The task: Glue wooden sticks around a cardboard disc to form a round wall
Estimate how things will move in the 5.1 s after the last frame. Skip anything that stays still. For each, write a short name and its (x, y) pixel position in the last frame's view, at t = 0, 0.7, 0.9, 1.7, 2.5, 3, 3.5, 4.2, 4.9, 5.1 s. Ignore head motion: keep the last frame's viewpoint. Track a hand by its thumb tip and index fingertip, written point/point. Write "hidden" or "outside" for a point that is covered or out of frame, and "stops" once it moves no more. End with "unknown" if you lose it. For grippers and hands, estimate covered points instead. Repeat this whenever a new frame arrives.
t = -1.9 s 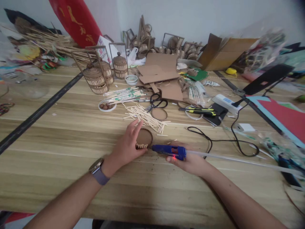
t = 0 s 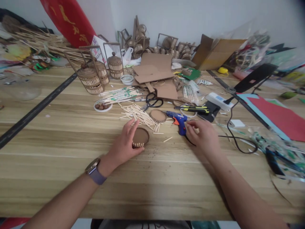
blue hot glue gun: (179, 120) (179, 119) (179, 119) (179, 119) (179, 119) (179, 119) (179, 119) (187, 110) (173, 141) (171, 145)
short wooden stick: (168, 139) (167, 142) (166, 142) (147, 145) (146, 145) stops
right hand: (184, 126)/(182, 126) (170, 139)/(165, 136) (166, 142)/(166, 143) (149, 145)/(147, 147) (147, 144)/(145, 147) (148, 144)/(146, 141) (177, 124)/(183, 120) (187, 122)/(193, 117) (167, 151)/(166, 151) (164, 153)/(159, 147)

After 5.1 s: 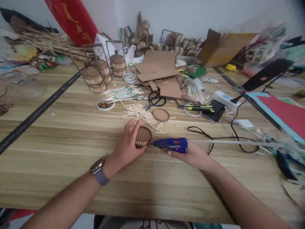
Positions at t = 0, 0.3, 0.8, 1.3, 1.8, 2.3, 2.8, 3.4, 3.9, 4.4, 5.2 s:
blue hot glue gun: (173, 144) (172, 146) (171, 146) (171, 146) (170, 146) (170, 147) (174, 140) (172, 157) stops
right hand: (166, 152)/(162, 146) (164, 153)/(160, 147) (164, 152)/(160, 148) (163, 152)/(160, 147) (163, 152)/(160, 147) (163, 152)/(160, 147) (165, 147)/(163, 143) (172, 137)/(178, 144) (163, 135)/(161, 136) (162, 135)/(161, 136) (157, 134)/(152, 135)

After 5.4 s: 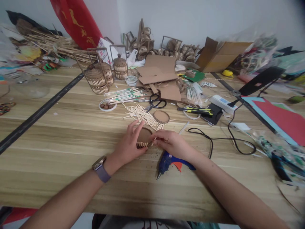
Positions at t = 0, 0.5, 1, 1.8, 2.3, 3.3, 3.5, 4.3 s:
blue hot glue gun: (171, 159) (171, 159) (171, 159) (171, 159) (171, 159) (171, 156) (173, 157) (176, 145)
left hand: (144, 145)/(144, 121) (146, 144)/(145, 121) (145, 145)/(145, 121) (147, 145)/(145, 122) (147, 148)/(145, 122) (145, 144)/(141, 119) stops
right hand: (154, 140)/(149, 142) (151, 144)/(144, 138) (150, 144)/(147, 143) (150, 146)/(148, 143) (178, 156)/(182, 154) (181, 159)/(175, 159) (184, 162)/(181, 163) (168, 152)/(165, 148)

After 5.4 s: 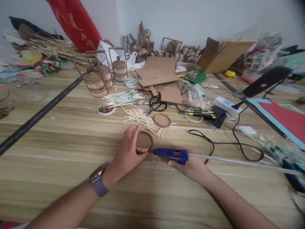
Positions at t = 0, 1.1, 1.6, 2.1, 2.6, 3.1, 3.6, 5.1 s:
blue hot glue gun: (174, 155) (173, 155) (180, 148) (186, 153) (188, 150) stops
short wooden stick: hidden hidden hidden hidden hidden (161, 136) (158, 149) (152, 150)
right hand: (167, 160)/(166, 159) (166, 160)/(165, 159) (171, 155)/(169, 154) (185, 144)/(193, 153) (161, 134)/(159, 135) (162, 137)/(158, 138) (159, 148)/(157, 151) (152, 150)/(150, 152)

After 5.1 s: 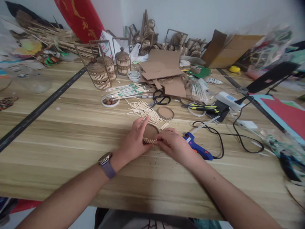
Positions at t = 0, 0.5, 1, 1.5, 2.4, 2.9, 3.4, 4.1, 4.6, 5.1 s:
blue hot glue gun: (192, 142) (192, 142) (192, 142) (189, 143) (197, 137) (180, 145) (177, 147) stops
right hand: (157, 141)/(154, 143) (157, 139)/(156, 141) (156, 140)/(155, 139) (192, 143)/(197, 146) (182, 147)/(184, 147) (173, 151)/(171, 150) (170, 152)/(171, 151) (169, 152)/(170, 151) stops

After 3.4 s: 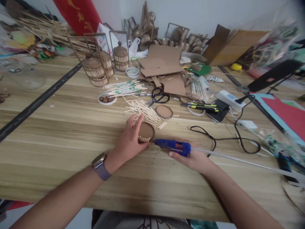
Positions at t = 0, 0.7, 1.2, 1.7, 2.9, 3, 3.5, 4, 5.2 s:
short wooden stick: hidden hidden hidden hidden (161, 127) (160, 127) (162, 130) (152, 140) (150, 140)
right hand: (168, 152)/(169, 150) (167, 152)/(168, 150) (167, 152)/(167, 148) (167, 152)/(167, 148) (166, 128)/(159, 128) (163, 128)/(158, 127) (164, 131)/(161, 132) (156, 141)/(154, 142) (154, 138)/(154, 136)

